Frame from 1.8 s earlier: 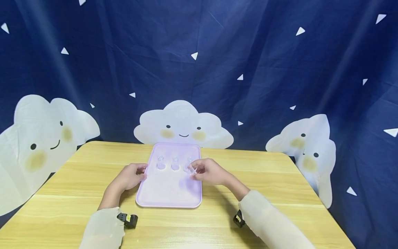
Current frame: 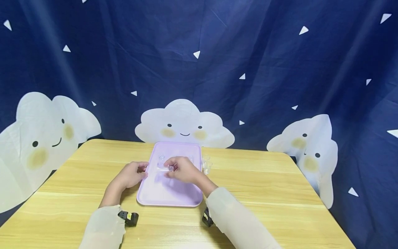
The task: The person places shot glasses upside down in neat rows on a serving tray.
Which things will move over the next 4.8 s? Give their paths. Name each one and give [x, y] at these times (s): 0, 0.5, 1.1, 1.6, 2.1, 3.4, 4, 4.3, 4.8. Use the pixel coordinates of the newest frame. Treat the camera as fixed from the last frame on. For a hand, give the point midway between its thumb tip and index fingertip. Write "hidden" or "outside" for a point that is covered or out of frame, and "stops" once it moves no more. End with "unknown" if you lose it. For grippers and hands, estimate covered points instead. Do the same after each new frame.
clear shot glass: [167, 169] [166, 170] [163, 171] [160, 173] [158, 174] stops
right hand: [163, 172] [161, 173] [159, 174] [156, 176] [154, 176] [160, 168] [180, 159] [191, 159] [205, 160]

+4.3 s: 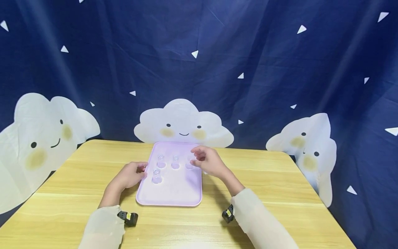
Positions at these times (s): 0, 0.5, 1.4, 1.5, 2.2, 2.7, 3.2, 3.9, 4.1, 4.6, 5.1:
right hand: [190, 159] [205, 160] [207, 165] [207, 165] [205, 168] [205, 169] [205, 171] [205, 169] [205, 167] [202, 161] [194, 166]

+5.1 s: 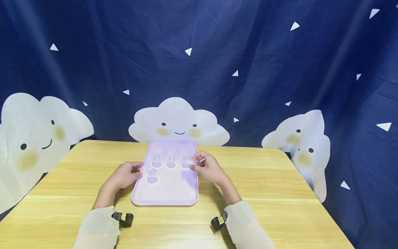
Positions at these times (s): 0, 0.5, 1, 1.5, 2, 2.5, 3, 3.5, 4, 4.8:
clear shot glass: [195, 162] [190, 167] [182, 169] [173, 171] [170, 172] [169, 174] stops
right hand: [190, 165] [185, 171] [179, 172] [170, 174] [167, 175] [167, 177] [167, 178] [169, 172] [183, 162] [199, 154]

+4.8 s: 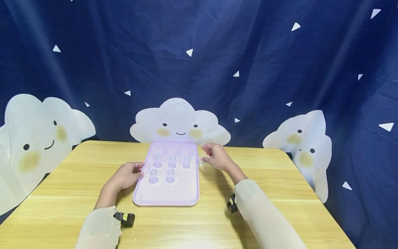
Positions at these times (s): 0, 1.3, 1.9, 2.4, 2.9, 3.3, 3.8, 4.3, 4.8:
clear shot glass: [201, 161] [202, 161] [203, 158] [205, 161] [203, 164] [199, 168] [191, 171] [187, 174] [186, 175]
right hand: [201, 155] [200, 162] [201, 160] [200, 162] [199, 167] [196, 171] [189, 173] [185, 177] [184, 178]

